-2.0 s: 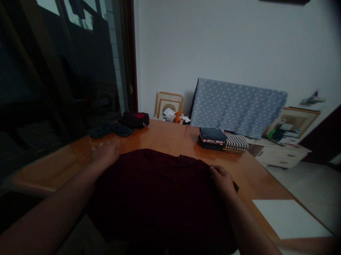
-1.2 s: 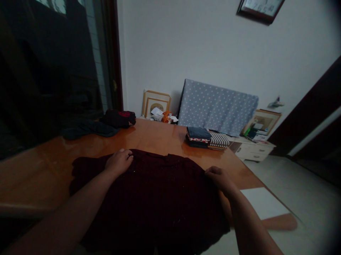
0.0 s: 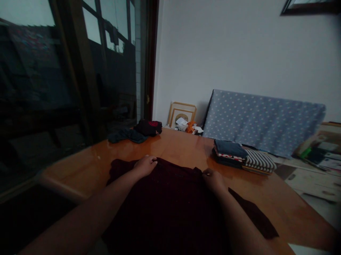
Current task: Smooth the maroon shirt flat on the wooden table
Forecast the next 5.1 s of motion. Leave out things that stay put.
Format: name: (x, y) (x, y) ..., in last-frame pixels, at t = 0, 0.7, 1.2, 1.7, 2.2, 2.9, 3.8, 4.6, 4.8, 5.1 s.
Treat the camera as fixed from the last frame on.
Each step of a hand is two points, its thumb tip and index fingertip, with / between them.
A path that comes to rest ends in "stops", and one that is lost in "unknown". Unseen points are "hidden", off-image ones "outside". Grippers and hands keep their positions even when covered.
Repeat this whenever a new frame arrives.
maroon shirt: (170, 212) (173, 211) (168, 213) (173, 215) (169, 211) (166, 201) (171, 171) (162, 183) (163, 183) (158, 189)
left hand: (156, 162)/(157, 161) (164, 154)/(165, 155) (150, 156)/(150, 158) (156, 163)/(155, 162) (158, 169)/(154, 163) (150, 155)/(152, 155) (162, 144)/(158, 136) (121, 163)/(121, 160) (109, 177)/(110, 173) (95, 190)/(99, 184)
right hand: (204, 176)/(203, 176) (206, 172)/(205, 173) (207, 170)/(207, 170) (209, 175)/(212, 172) (206, 176)/(206, 176) (202, 169)/(203, 169) (193, 149)/(195, 142) (208, 187)/(206, 182) (226, 204)/(222, 198) (237, 232)/(231, 222)

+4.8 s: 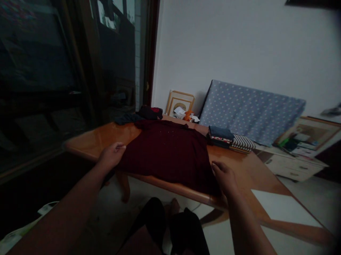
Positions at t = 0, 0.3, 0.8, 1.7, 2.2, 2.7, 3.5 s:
maroon shirt: (168, 152) (165, 155) (167, 155) (169, 153) (169, 155) (169, 157) (171, 159)
left hand: (125, 147)/(124, 146) (117, 154)/(118, 151) (128, 161)/(122, 157) (120, 154)/(119, 157) unknown
right hand: (214, 165)/(211, 163) (219, 180)/(216, 177) (209, 184)/(214, 187) (218, 182)/(216, 185) (232, 187)/(233, 196) (229, 190)/(231, 189) (233, 186)/(234, 185)

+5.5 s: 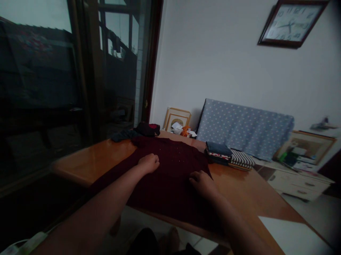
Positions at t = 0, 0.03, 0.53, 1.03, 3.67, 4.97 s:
maroon shirt: (169, 176) (170, 175) (168, 172) (163, 173) (157, 171) (167, 173)
left hand: (158, 163)/(158, 165) (159, 162)/(158, 163) (161, 151)/(161, 153) (157, 151)/(156, 152) (159, 156)/(156, 153) (162, 156)/(155, 152)
right hand: (191, 180)/(191, 178) (190, 179)/(190, 178) (187, 167)/(186, 166) (179, 156)/(179, 155) (168, 138)/(167, 139) (191, 161)/(191, 159)

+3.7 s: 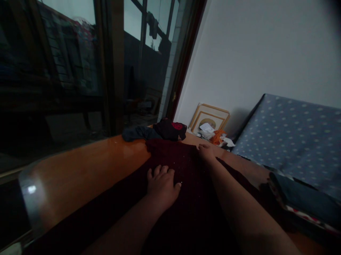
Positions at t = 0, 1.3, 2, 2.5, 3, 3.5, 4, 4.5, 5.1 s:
maroon shirt: (173, 205) (190, 223) (194, 232) (200, 246) (201, 244) (202, 252) (201, 253) (202, 254) (192, 237)
left hand: (180, 184)/(176, 174) (186, 184)/(175, 170) (188, 185)/(176, 170) (188, 185)/(177, 172) (187, 183)/(176, 174) (179, 179)/(174, 178) (180, 191)/(175, 176) (154, 158)/(154, 160) (158, 158)/(157, 153)
right hand: (197, 148)/(196, 149) (248, 221)/(243, 208) outside outside outside outside outside outside outside

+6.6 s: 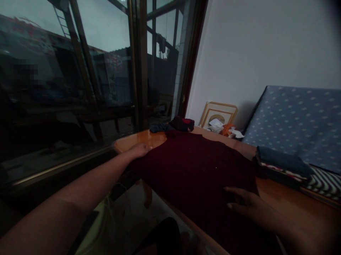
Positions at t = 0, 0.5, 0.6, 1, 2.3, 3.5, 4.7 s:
left hand: (153, 148)/(149, 151) (149, 154)/(144, 155) (149, 155)/(143, 155) (158, 153)/(153, 151) (217, 165)/(213, 160) stops
right hand: (230, 204)/(224, 190) (230, 204)/(224, 190) (230, 204)/(224, 190) (230, 205)/(225, 190) (269, 186)/(272, 192) (254, 160)/(253, 162) (254, 173)/(256, 174)

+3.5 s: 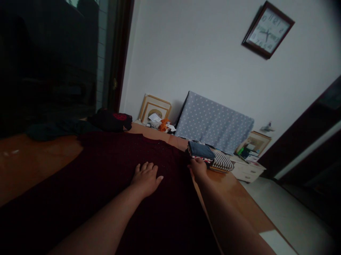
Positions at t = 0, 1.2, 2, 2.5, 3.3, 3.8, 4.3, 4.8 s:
maroon shirt: (139, 191) (139, 194) (143, 202) (143, 200) (152, 190) stops
left hand: (162, 176)/(158, 170) (162, 177)/(158, 169) (159, 170)/(151, 172) (164, 171)/(158, 171) (184, 155)/(186, 155) (179, 151)/(183, 152) (187, 167)/(186, 168) (185, 164)/(186, 164)
right hand: (191, 160)/(190, 160) (190, 170)/(191, 170) (191, 170)/(192, 170) (193, 171)/(193, 171) (195, 170)/(193, 170) stops

